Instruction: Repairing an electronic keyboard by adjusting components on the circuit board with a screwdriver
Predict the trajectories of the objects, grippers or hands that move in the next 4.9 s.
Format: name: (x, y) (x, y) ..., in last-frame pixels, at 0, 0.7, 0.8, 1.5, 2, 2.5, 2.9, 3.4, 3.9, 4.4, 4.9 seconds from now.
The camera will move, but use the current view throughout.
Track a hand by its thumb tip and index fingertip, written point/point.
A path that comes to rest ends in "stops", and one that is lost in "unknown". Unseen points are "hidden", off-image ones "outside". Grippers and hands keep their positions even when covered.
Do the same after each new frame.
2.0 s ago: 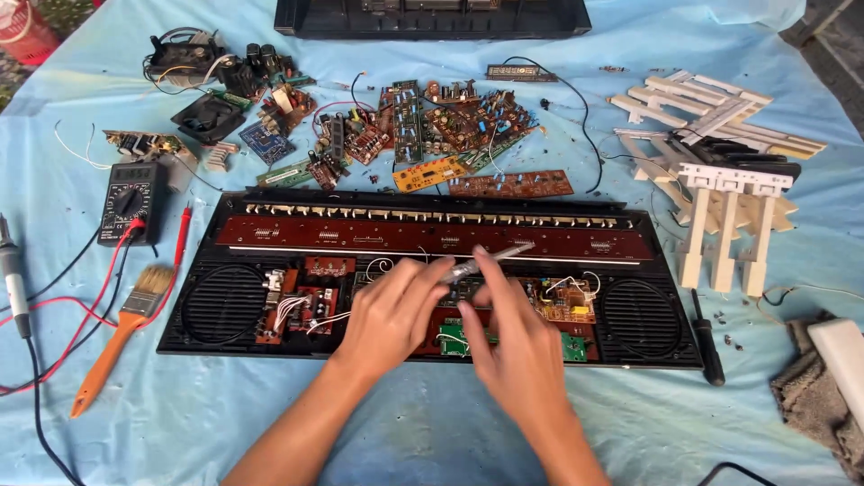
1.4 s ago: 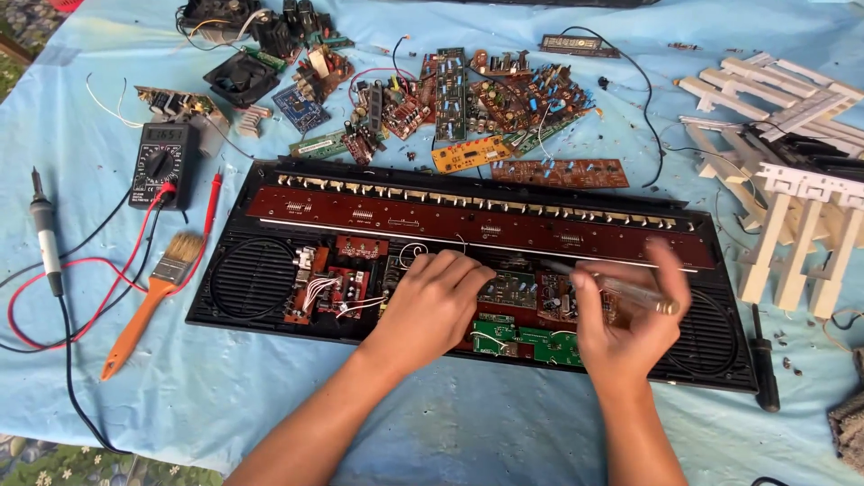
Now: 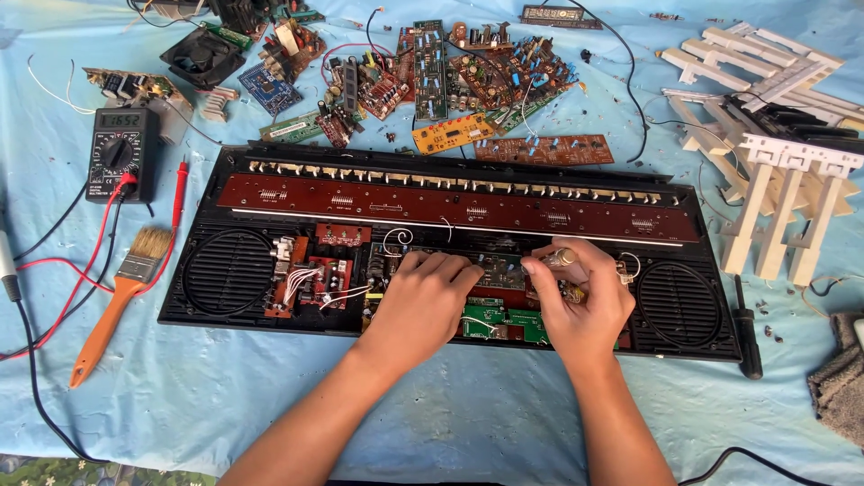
clear-handled tester screwdriver: (549, 262) (551, 251) (546, 247) (547, 257) (524, 266) (524, 260) (519, 260) (520, 264) (530, 269) (524, 272) (535, 271)
right hand: (536, 258)/(561, 239) (538, 249)/(548, 241) (542, 247)/(553, 226) (531, 259)/(549, 253) (509, 265)/(522, 254) (517, 261)/(508, 240) (511, 265)/(510, 256) (503, 271)/(506, 259) (506, 269)/(519, 254) (504, 267)/(513, 251) (516, 267)/(531, 257)

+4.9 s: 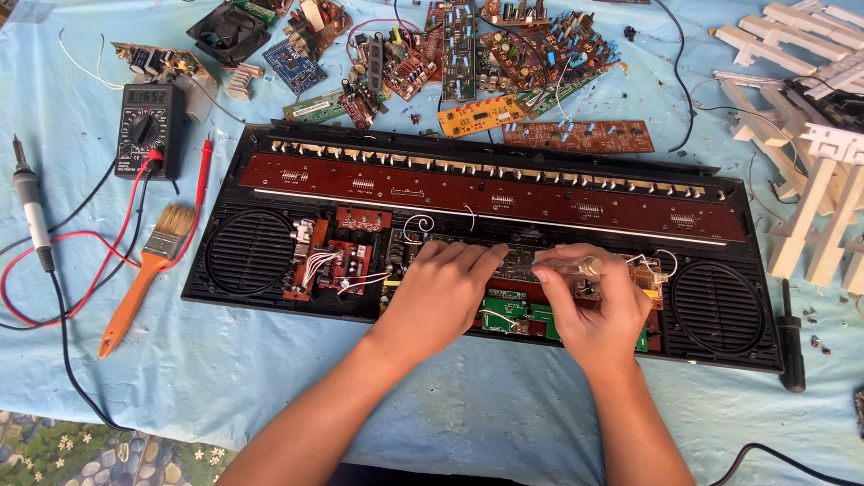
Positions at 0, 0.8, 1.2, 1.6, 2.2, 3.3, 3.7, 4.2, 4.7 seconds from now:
clear-handled tester screwdriver: (564, 267) (561, 263) (552, 264) (550, 271) (543, 266) (537, 267) (540, 268) (540, 267) (573, 263)
left hand: (475, 277)/(502, 254) (475, 278)/(502, 258) (473, 275)/(501, 256) (464, 272)/(505, 246) (469, 257)/(489, 248) (464, 262)/(472, 269) (463, 260)/(470, 274) (468, 263)/(474, 267) (465, 275)/(484, 258)
right hand: (543, 262)/(560, 253) (540, 259)/(554, 252) (535, 261)/(551, 254) (526, 265)/(545, 256) (520, 263)/(536, 255) (518, 265)/(532, 258) (518, 263)/(533, 255) (519, 264)/(533, 257) (560, 263)/(616, 232)

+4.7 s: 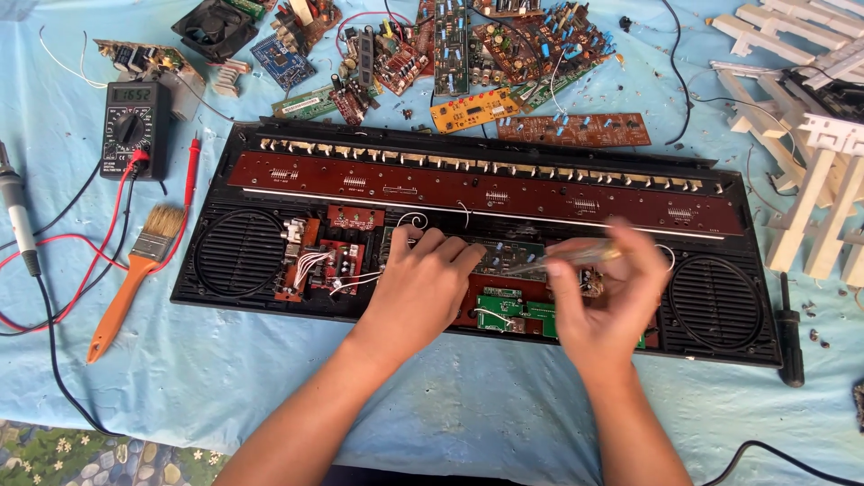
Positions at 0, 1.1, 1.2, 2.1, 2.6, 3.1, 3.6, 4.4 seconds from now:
clear-handled tester screwdriver: (567, 261) (565, 239) (562, 239) (552, 236) (549, 236) (535, 235) (535, 240) (551, 237)
left hand: (458, 273)/(477, 256) (470, 278)/(495, 254) stops
right hand: (553, 260)/(611, 228) (562, 242)/(594, 216) (559, 242)/(591, 214) (553, 238)/(579, 207) (547, 238)/(571, 208) (540, 237)/(552, 203) (527, 240)/(549, 214) (546, 237)/(576, 210)

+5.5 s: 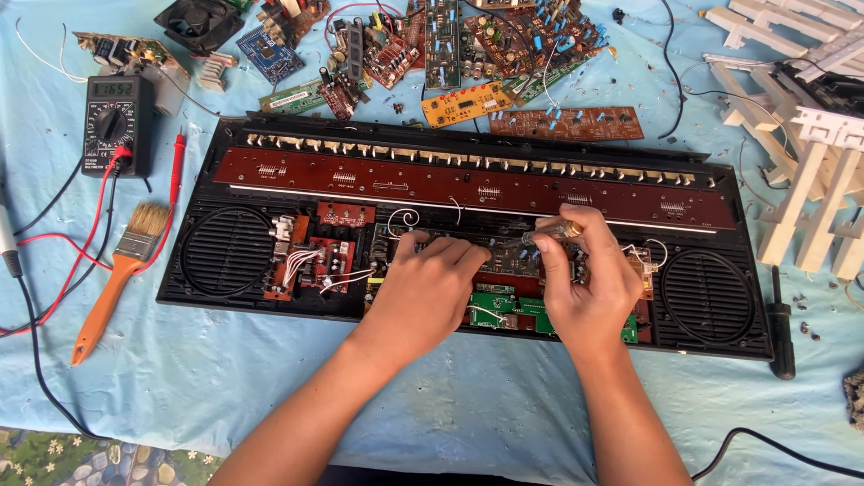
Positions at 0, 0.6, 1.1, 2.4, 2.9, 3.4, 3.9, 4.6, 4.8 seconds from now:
clear-handled tester screwdriver: (547, 235) (543, 232) (546, 233) (549, 233) (573, 230) (569, 233) (561, 231) (569, 227) (562, 227)
right hand: (546, 234)/(565, 209) (541, 230)/(557, 204) (547, 233)/(564, 208) (551, 232)/(568, 206) (577, 229)/(601, 199) (570, 231)/(597, 202) (561, 229)/(581, 202) (573, 226)/(592, 198) (566, 224)/(585, 194)

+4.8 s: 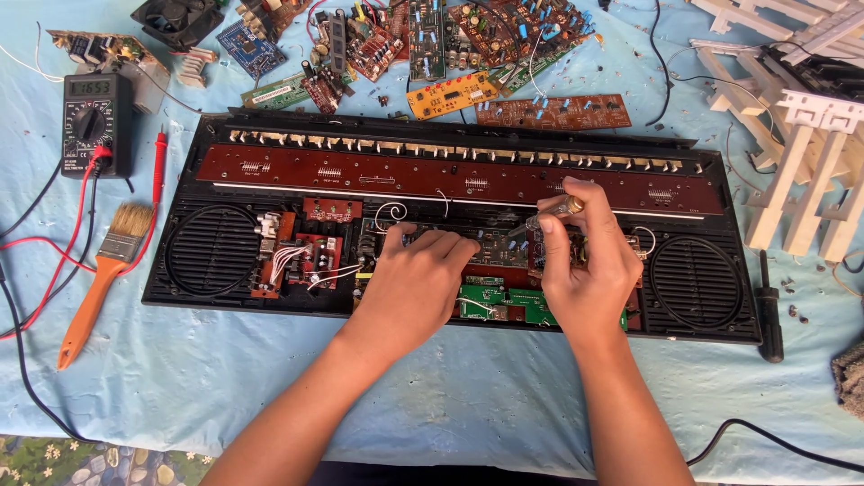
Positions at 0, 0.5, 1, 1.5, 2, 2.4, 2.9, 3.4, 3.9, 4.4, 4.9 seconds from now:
clear-handled tester screwdriver: (547, 216) (542, 219) (612, 278) (459, 373) (451, 365) (452, 359) (448, 362) (458, 357) stops
left hand: (448, 270)/(472, 253) (449, 271)/(470, 254) (471, 255)/(473, 250) (429, 242)/(420, 268) (417, 231)/(410, 260) (418, 231)/(410, 259) (415, 231)/(410, 257) (417, 233)/(412, 257) (428, 239)/(408, 268) stops
right hand: (551, 213)/(568, 182) (543, 215)/(557, 187) (616, 282)/(651, 256) (423, 327)/(433, 309) (418, 319)/(426, 299) (417, 319)/(437, 301) (412, 316)/(422, 292) (412, 316)/(432, 285) stops

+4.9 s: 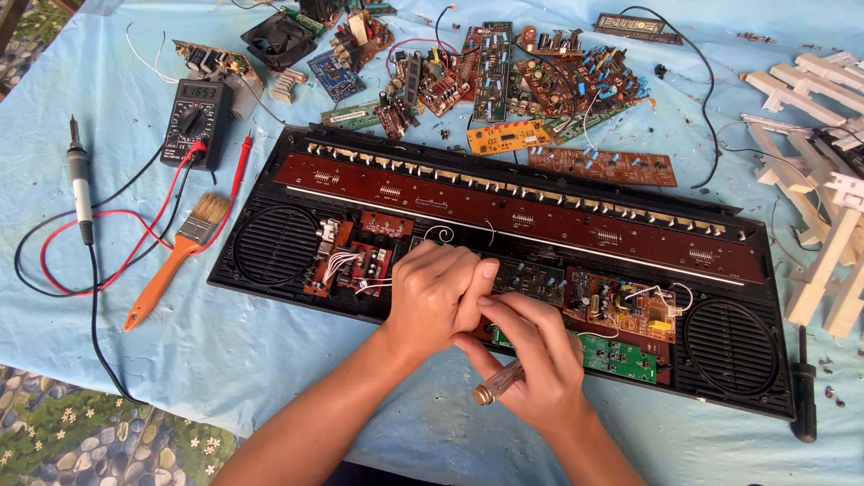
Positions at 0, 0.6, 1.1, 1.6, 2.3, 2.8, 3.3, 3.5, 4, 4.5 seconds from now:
clear-handled tester screwdriver: (502, 379) (562, 374) (655, 352) (697, 357) (770, 347) (699, 317) (651, 299) (617, 288) (604, 275) (571, 283)
left hand: (487, 260)/(463, 291) (486, 260)/(462, 287) (463, 257)/(473, 298) (451, 259)/(465, 302) (460, 258)/(439, 293) (458, 256)/(439, 172) (478, 262)/(495, 204) (497, 267)/(512, 215) (498, 279)/(503, 276) (520, 277)/(503, 279)
right hand: (460, 332)/(482, 309) (524, 326)/(560, 355) (645, 290)/(691, 293) (701, 292)/(735, 297) (798, 369)/(791, 329) (710, 319)/(799, 309) (661, 301)/(720, 303) (628, 288)/(667, 273) (591, 279)/(618, 253) (567, 286)/(589, 266)

